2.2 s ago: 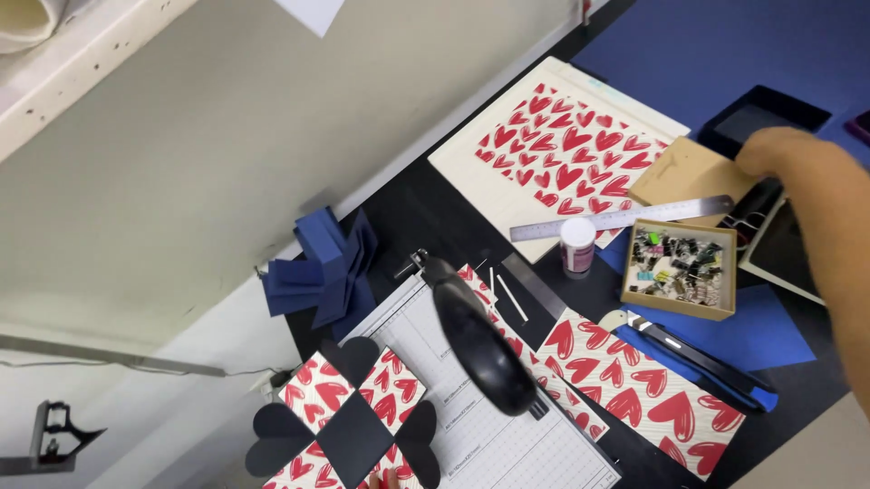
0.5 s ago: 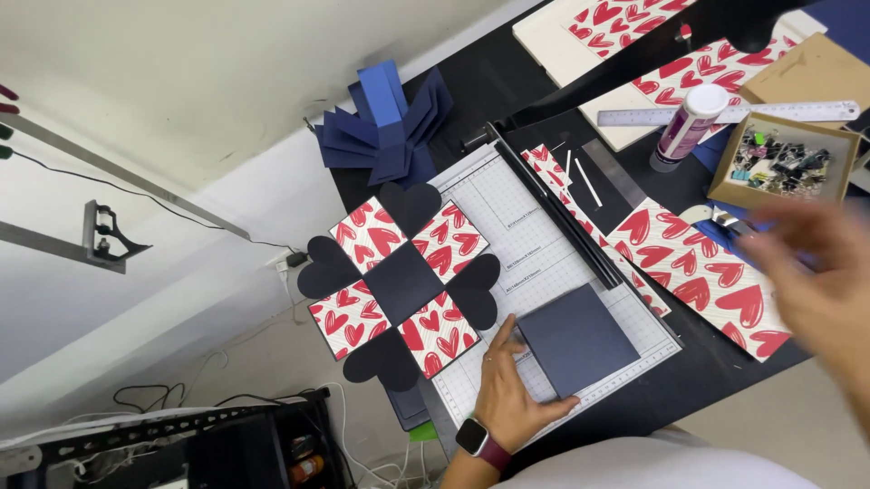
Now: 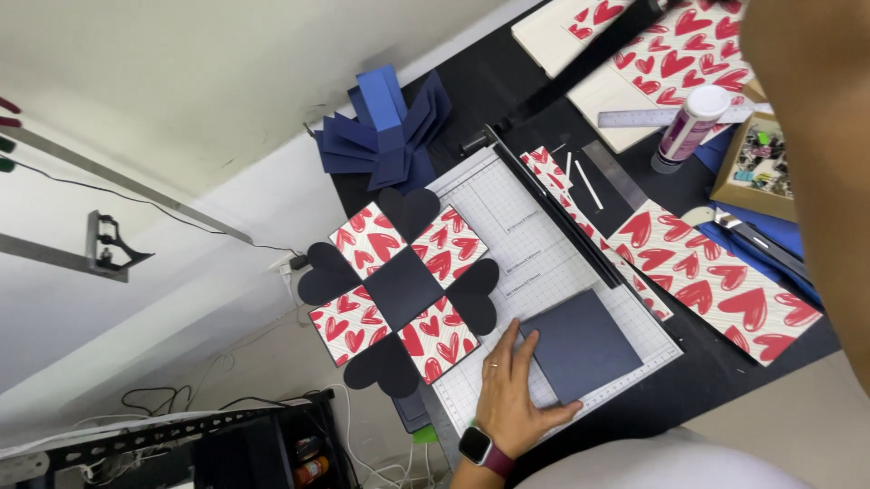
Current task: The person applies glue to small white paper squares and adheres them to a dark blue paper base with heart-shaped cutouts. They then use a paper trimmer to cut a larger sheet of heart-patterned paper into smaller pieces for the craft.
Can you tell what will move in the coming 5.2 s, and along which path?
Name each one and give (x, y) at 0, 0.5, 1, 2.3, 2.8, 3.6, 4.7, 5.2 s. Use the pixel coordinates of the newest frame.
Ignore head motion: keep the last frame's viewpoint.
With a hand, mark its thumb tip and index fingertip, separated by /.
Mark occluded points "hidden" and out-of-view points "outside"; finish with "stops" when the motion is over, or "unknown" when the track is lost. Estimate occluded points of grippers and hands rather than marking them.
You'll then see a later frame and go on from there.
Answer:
dark square box lid: (580, 345) (579, 342) (604, 302) (608, 399) (595, 400) (577, 357) (577, 356) (586, 364)
narrow heart-patterned paper piece: (714, 281) (714, 281) (705, 258) (563, 301) (576, 307) (701, 251) stops
steel ruler with hanging hole: (707, 117) (707, 117) (707, 117) (707, 117) (707, 117) (707, 117) hidden (689, 314)
black paper trimmer blade arm: (591, 57) (546, 91) (507, 120) stops
left hand: (582, 403)/(535, 331) (581, 404)/(532, 332) (600, 355)/(578, 321) (593, 421)/(518, 331) (590, 426)/(522, 331) (587, 403)/(518, 331) (590, 411)/(508, 332) (591, 422)/(514, 336)

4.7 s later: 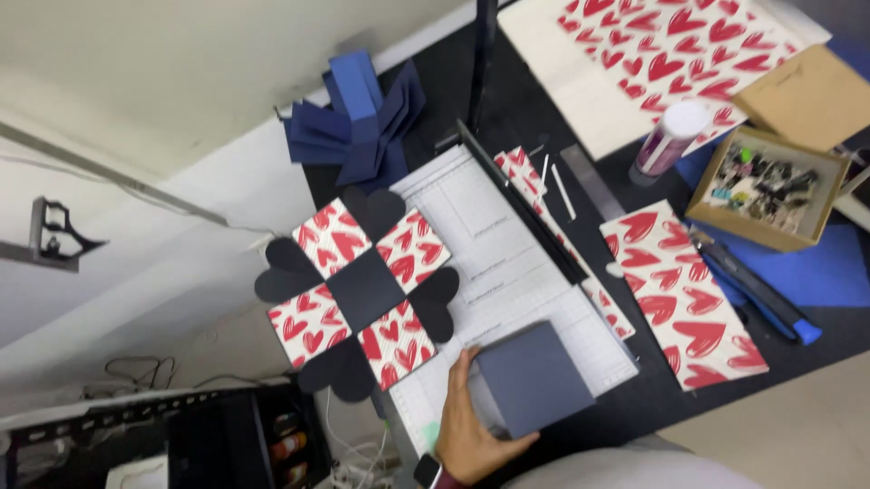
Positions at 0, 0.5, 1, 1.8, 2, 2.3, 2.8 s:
steel ruler with hanging hole: hidden (642, 348) (623, 349) stops

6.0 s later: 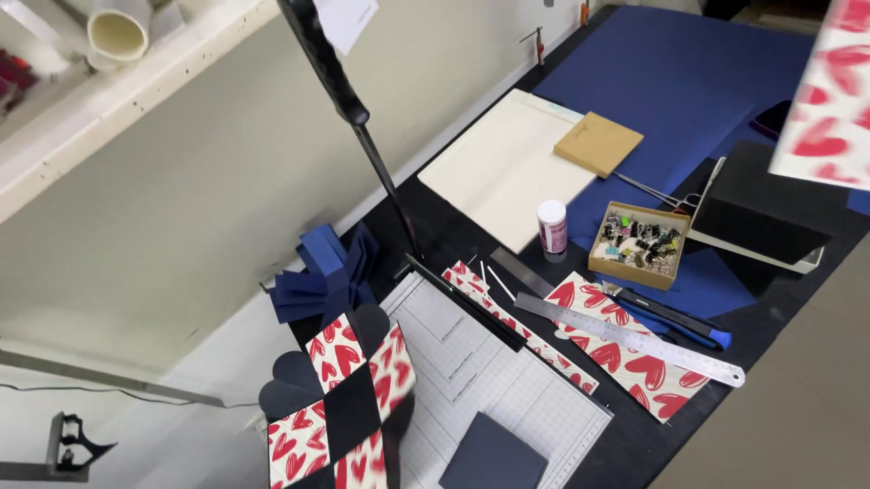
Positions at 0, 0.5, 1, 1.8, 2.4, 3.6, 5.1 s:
large heart-patterned paper sheet: hidden hidden outside (410, 480) (512, 338) (483, 314) (454, 364)
dark box base with heart flaps and patterned squares: hidden (571, 229) (516, 152) (494, 162) stops

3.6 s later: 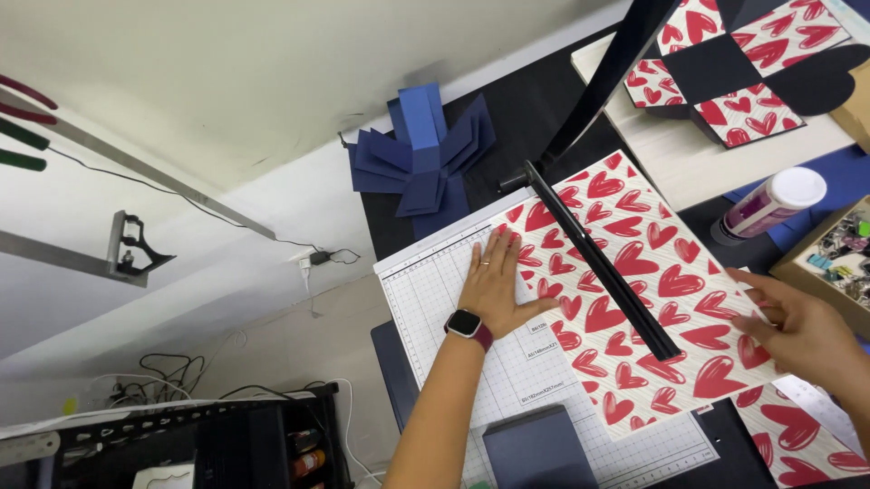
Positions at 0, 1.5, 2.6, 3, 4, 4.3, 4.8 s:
large heart-patterned paper sheet: (632, 292) (559, 333) (561, 324) (567, 328) (555, 330) stops
black paper trimmer blade arm: (609, 75) (609, 75) (609, 75) (609, 75) (724, 365) (673, 360) (770, 369)
left hand: (558, 301)/(517, 237) (531, 336)/(487, 277) (532, 336)/(491, 268) stops
right hand: (735, 320)/(730, 272) (634, 340)/(626, 314) (637, 322)/(626, 309) (667, 297)/(647, 284) outside/(828, 443) outside/(769, 456) outside

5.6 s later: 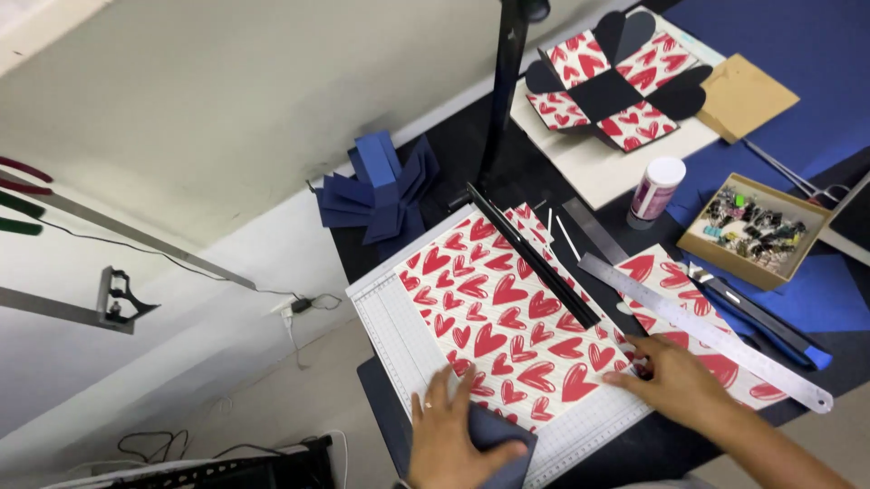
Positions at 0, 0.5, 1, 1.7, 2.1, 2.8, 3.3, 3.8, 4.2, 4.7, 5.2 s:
dark square box lid: (496, 444) (487, 430) (450, 433) (468, 436) stops
large heart-patterned paper sheet: (514, 319) (569, 287) (813, 322) (457, 375) (565, 336) (585, 275) (578, 278) stops
left hand: (528, 442)/(472, 362) (511, 474)/(498, 400) (548, 464)/(488, 353) (419, 402)/(391, 378) (505, 344)/(470, 303) (514, 304)/(483, 245) (510, 297)/(477, 239) stops
right hand: (605, 369)/(623, 339) (676, 335)/(684, 336) outside/(849, 165) (642, 212)/(618, 180) (623, 316)/(619, 287) (645, 268)/(639, 238) (638, 265)/(638, 241) (637, 264)/(637, 241) (637, 265)/(636, 240) (636, 262)/(632, 239) (641, 273)/(640, 240)

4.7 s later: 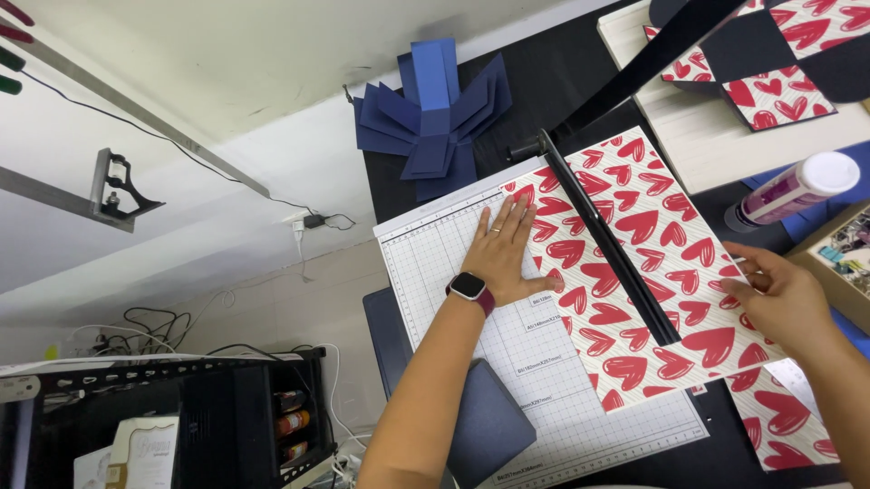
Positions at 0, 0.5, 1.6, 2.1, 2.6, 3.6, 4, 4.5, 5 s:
large heart-patterned paper sheet: (633, 269) (641, 274) (665, 277) (689, 303) (705, 314) (740, 310) stops
black paper trimmer blade arm: (642, 68) (642, 68) hidden hidden (792, 311) (713, 99) (683, 19) stops
long heart-patterned paper strip: hidden hidden hidden hidden hidden (575, 285) (592, 303) (609, 249) (674, 201)
left hand: (565, 284)/(536, 206) (567, 285)/(537, 207) (563, 289)/(528, 213) (564, 292)/(528, 214) (564, 285)/(525, 210) (557, 281)/(525, 220) (568, 300)/(529, 236) (558, 268)/(518, 222) (548, 267)/(523, 265)

